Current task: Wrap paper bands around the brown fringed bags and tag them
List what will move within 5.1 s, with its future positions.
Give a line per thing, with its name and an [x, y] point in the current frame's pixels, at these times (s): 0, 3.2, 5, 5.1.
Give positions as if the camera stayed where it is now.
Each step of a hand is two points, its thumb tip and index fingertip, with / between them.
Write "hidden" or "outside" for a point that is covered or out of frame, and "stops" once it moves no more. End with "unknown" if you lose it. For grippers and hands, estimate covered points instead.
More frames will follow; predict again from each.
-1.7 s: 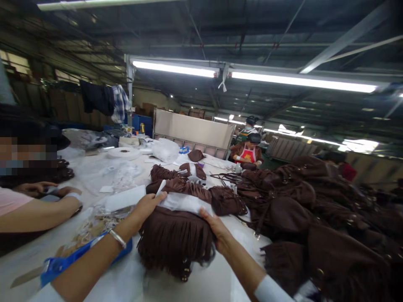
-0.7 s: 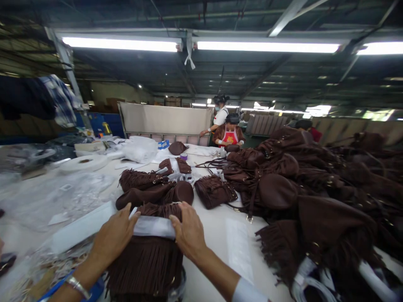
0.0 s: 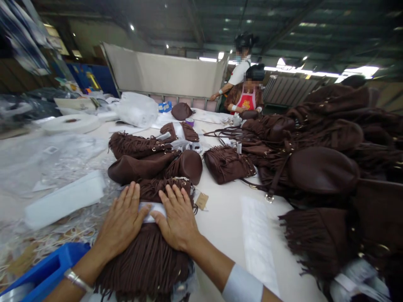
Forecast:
brown fringed bag with white paper band: [149, 235] [148, 222] stops
brown fringed bucket bag with coiled straps: [184, 167] [184, 167] [180, 156] [181, 156]
small brown fringed bag: [228, 164] hidden [230, 183] [230, 183]

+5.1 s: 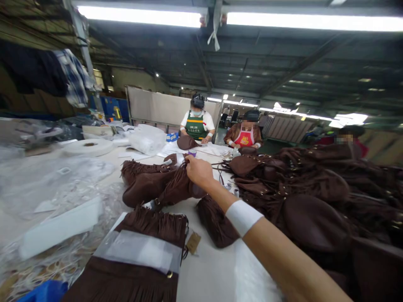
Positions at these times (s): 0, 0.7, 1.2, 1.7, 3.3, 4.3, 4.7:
brown fringed bucket bag with coiled straps: [178, 188] [246, 210] hidden hidden hidden outside outside
right hand: [190, 164]/[188, 159] [333, 148]/[298, 136] unknown

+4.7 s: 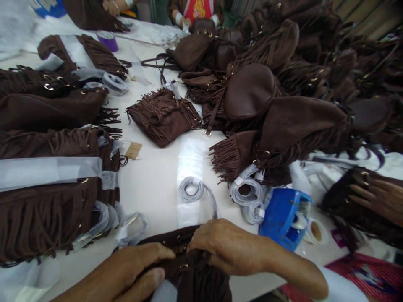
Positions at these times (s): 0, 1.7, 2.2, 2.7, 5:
brown fringed bucket bag with coiled straps: [186, 270] [172, 266] [170, 265] [171, 274] hidden
right hand: [212, 259]/[190, 261] [203, 254]/[197, 265] [203, 254]/[199, 265] [193, 266]/[192, 269] unknown

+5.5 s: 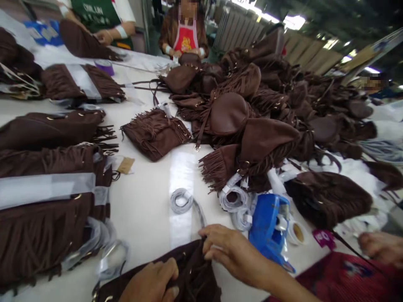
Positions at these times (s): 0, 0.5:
right hand: [209, 250]/[205, 252] [205, 278]/[198, 283]

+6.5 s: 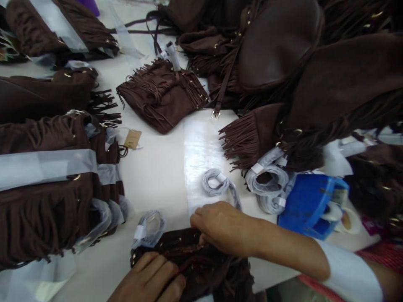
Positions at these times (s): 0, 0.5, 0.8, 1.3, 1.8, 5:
brown fringed bucket bag with coiled straps: [195, 267] [196, 269] [199, 272] [198, 280] [195, 296] hidden
right hand: [202, 238]/[200, 231] [205, 238]/[197, 231] [203, 236]/[197, 232] [204, 236]/[197, 231] [216, 284]/[204, 256] unknown

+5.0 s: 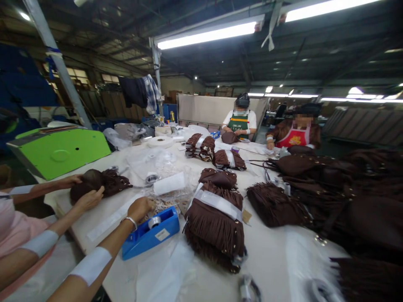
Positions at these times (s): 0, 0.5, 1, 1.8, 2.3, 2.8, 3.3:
paper hang tags on a string: [153, 206] [141, 196] [155, 219] outside hidden outside hidden
left hand: [155, 202]/[152, 201] [140, 192]/[138, 196] [153, 214]/[154, 216] outside unknown

